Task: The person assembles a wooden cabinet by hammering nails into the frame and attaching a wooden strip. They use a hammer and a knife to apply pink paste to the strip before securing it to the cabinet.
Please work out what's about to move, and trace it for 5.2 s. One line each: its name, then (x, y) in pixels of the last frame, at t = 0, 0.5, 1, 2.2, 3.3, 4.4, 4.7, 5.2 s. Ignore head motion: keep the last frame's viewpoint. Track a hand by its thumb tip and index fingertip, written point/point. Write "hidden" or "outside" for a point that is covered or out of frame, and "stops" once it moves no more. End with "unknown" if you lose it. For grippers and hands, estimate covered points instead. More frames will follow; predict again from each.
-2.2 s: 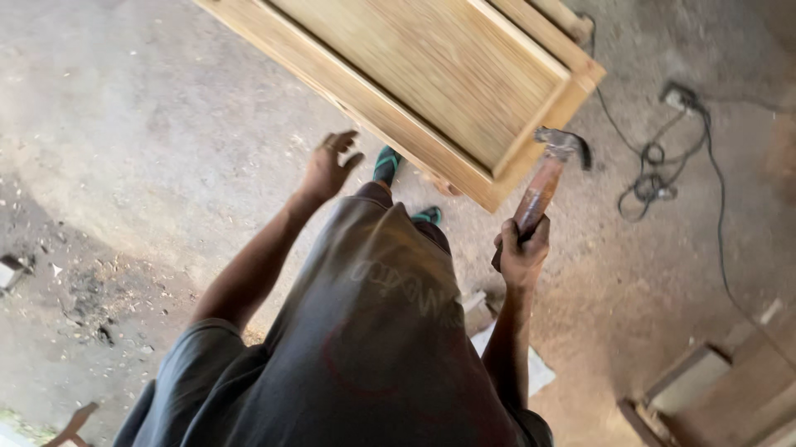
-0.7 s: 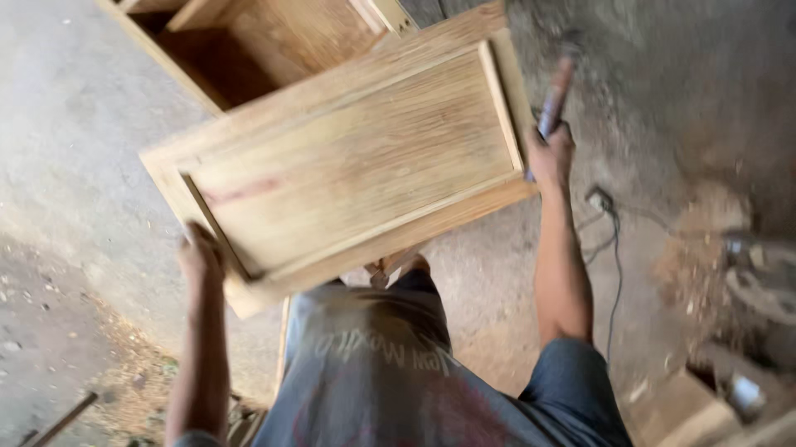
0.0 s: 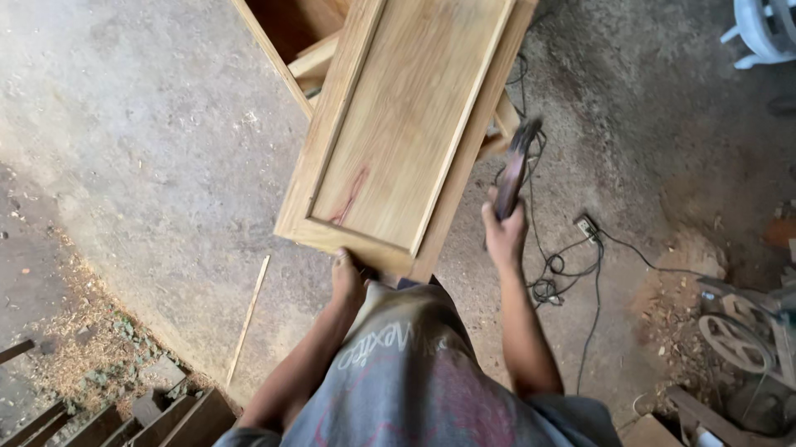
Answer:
claw hammer with wooden handle: (512, 176) (507, 274) (503, 238) (567, 151) outside (536, 166) (542, 243) (532, 239)
wooden panel cabinet door: (408, 112) (430, 113) (430, 109) (393, 96) (419, 129) stops
short wooden molding strip: (361, 235) (404, 244) (409, 242) (477, 217) (478, 220) (478, 220) (483, 214) (470, 210)
left hand: (339, 248)/(353, 248) (353, 213)/(345, 213) (348, 179)/(344, 196) (402, 222)/(396, 239) (464, 105)/(457, 71) (448, 110)/(456, 81) (479, 225)/(473, 205) (504, 197)/(496, 197)
right hand: (486, 203)/(498, 192) (482, 279)/(483, 275) (483, 248)/(488, 250) (545, 170)/(550, 170) (441, 21)/(456, 16) (518, 196)/(525, 202) (526, 265)/(532, 267) (517, 260)/(527, 255)

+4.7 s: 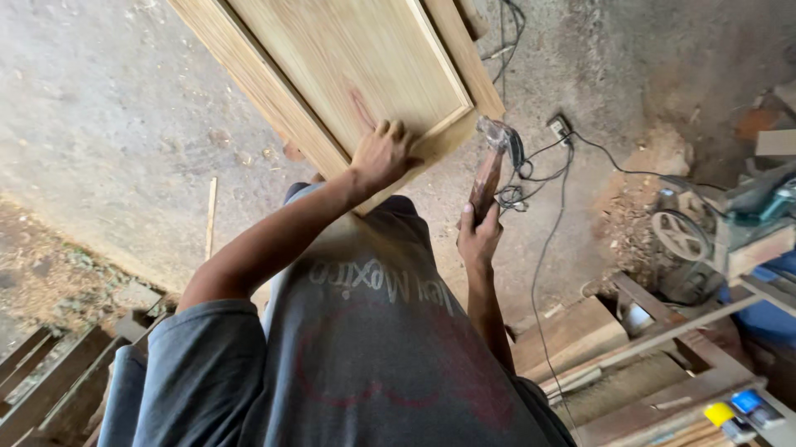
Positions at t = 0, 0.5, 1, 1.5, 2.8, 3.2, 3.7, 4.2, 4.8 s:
claw hammer with wooden handle: (488, 174) (479, 166) (485, 190) (412, 142) hidden hidden hidden hidden hidden
short wooden molding strip: (425, 137) (414, 129) (463, 199) (486, 249) outside outside outside outside outside
left hand: (419, 153)/(412, 128) (451, 113)/(443, 112) (467, 162)/(454, 170) (477, 239)/(481, 226) outside outside outside outside outside
right hand: (468, 200)/(475, 201) (461, 191)/(474, 184) (464, 213)/(485, 198) (460, 198)/(475, 183) outside outside outside outside outside

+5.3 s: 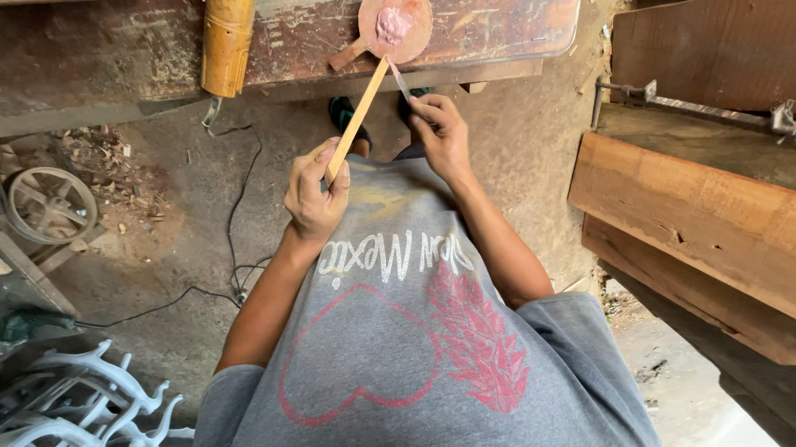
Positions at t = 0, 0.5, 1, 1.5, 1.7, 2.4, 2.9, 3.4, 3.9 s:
short wooden molding strip: (354, 122) (356, 119) (359, 116) (360, 113) (361, 116) (335, 121) stops
metal knife with dark handle: (407, 93) (421, 79) (429, 71) (438, 71) (432, 75) (432, 86) (386, 78) (370, 102) (389, 71)
left hand: (345, 157)/(328, 147) (344, 161)/(330, 148) (344, 162)/(331, 151) (346, 162)/(333, 151) (347, 162)/(335, 150) (328, 163)/(313, 154) (325, 166)/(309, 153) stops
right hand: (419, 114)/(415, 98) (429, 103)/(425, 86) (433, 92)/(429, 77) (437, 97)/(433, 82) (434, 94)/(428, 77) (439, 110)/(433, 94) (402, 92)/(394, 78) (389, 124)/(383, 107) (401, 93)/(394, 78)

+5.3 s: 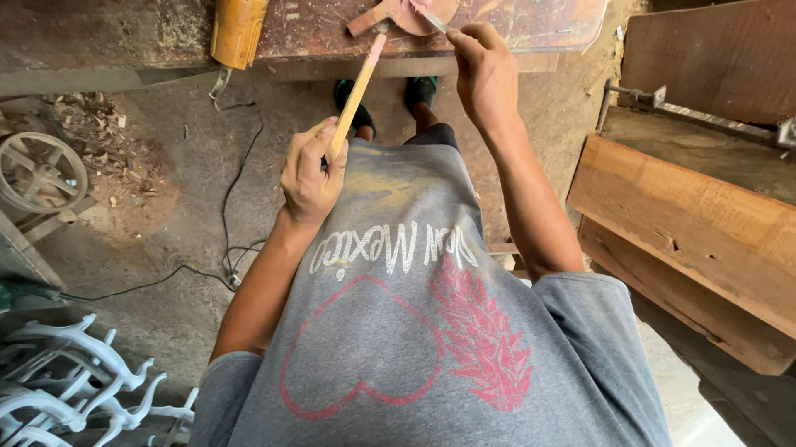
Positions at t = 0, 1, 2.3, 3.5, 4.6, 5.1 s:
metal knife with dark handle: (443, 27) (388, 92) (395, 103) (397, 100) (365, 123) (362, 140)
left hand: (347, 141)/(330, 127) (338, 137)/(318, 130) (341, 144)/(324, 141) (341, 137)/(322, 128) (334, 126)/(317, 122) (329, 122)/(316, 118)
right hand: (460, 45)/(452, 31) (403, 118)/(399, 102) (409, 115)/(401, 102) (410, 124)/(402, 105) (381, 156)/(374, 138) (381, 161)/(371, 143)

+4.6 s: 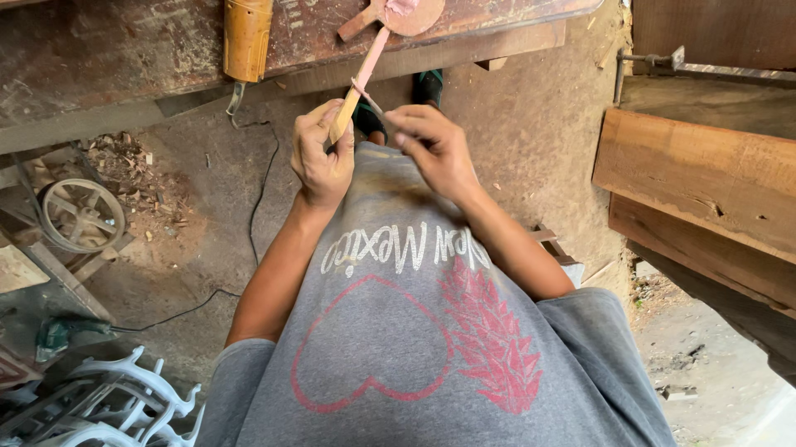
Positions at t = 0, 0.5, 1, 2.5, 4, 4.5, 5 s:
short wooden molding strip: (358, 86) (358, 84) (160, 271) (363, 81) (372, 86) (375, 86) (357, 75)
metal knife with dark handle: (379, 113) (379, 130) (233, 209) (424, 72) (400, 111) (394, 147) (477, 65)
left hand: (350, 120)/(333, 117) (344, 116)/(332, 113) (163, 245)/(166, 255) (350, 116)/(335, 109) (361, 116)/(347, 116) (369, 116)/(354, 114) (342, 100)/(328, 99)
right hand: (399, 145)/(390, 127) (400, 149)/(388, 131) (278, 226)/(254, 208) (443, 86)/(436, 72) (419, 139)/(413, 117) (410, 175)/(403, 154) (492, 88)/(491, 70)

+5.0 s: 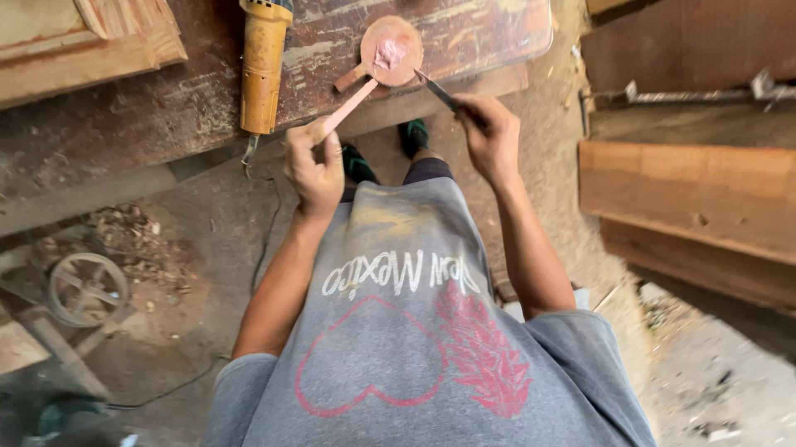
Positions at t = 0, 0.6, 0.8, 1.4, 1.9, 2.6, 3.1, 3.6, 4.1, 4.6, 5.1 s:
short wooden molding strip: (345, 109) (303, 212) (316, 271) (402, 446) outside outside outside outside outside outside outside
metal knife with dark handle: (444, 96) (447, 46) (447, 46) hidden hidden hidden hidden hidden hidden hidden hidden
left hand: (333, 131)/(321, 131) (304, 246)/(292, 254) (323, 293)/(314, 305) (420, 411)/(416, 425) outside outside outside outside outside outside outside
right hand: (460, 113)/(456, 98) outside outside outside outside outside outside outside outside outside outside

